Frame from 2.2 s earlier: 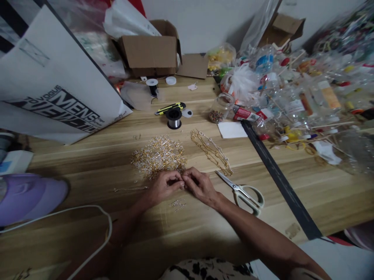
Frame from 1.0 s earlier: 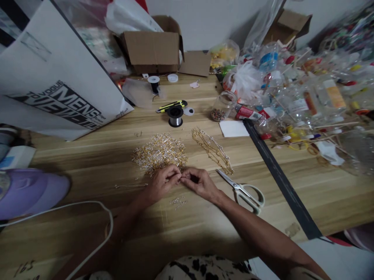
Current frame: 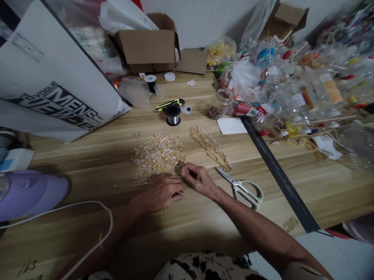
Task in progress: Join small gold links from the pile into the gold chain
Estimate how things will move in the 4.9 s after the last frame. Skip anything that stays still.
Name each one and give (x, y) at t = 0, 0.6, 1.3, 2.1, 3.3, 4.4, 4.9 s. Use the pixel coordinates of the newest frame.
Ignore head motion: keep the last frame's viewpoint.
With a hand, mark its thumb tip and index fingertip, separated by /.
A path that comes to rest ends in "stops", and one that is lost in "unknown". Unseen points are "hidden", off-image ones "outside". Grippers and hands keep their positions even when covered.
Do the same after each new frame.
small gold beaded link: hidden (181, 199) (172, 175) (175, 175) stops
left hand: (184, 195)/(180, 198) (181, 195)/(180, 201) (172, 170)/(169, 168) (177, 173)/(175, 169) (174, 170)/(176, 166) (175, 170)/(178, 168) (176, 171)/(180, 169)

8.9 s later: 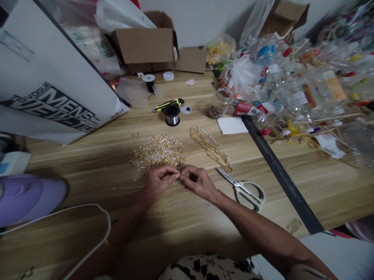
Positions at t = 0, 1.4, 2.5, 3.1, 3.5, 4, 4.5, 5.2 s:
left hand: (180, 175)/(179, 175) (181, 179)/(183, 166) (181, 178)/(182, 179) (183, 182)/(181, 182) (184, 181)/(178, 182) (182, 177)/(177, 178) (178, 173)/(174, 176) (177, 175)/(175, 175)

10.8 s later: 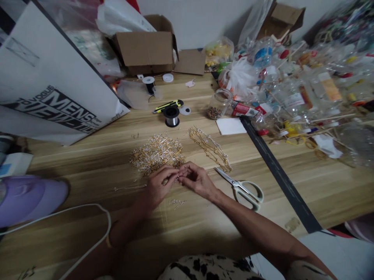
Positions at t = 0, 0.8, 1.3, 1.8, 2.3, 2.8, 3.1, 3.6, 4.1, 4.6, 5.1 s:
left hand: (178, 174)/(181, 174) (176, 174)/(178, 176) (178, 175)/(179, 176) (178, 174)/(178, 175) (175, 172)/(174, 175) (178, 173)/(174, 175) (181, 178)/(175, 177) (181, 181)/(178, 181) (179, 178)/(178, 180) stops
right hand: (179, 180)/(180, 175) (181, 176)/(178, 170) (180, 175)/(179, 176) (181, 173)/(182, 176) (182, 173)/(184, 177) (185, 171)/(184, 175) (184, 179)/(180, 179) (183, 182)/(178, 181) (183, 180)/(179, 177) stops

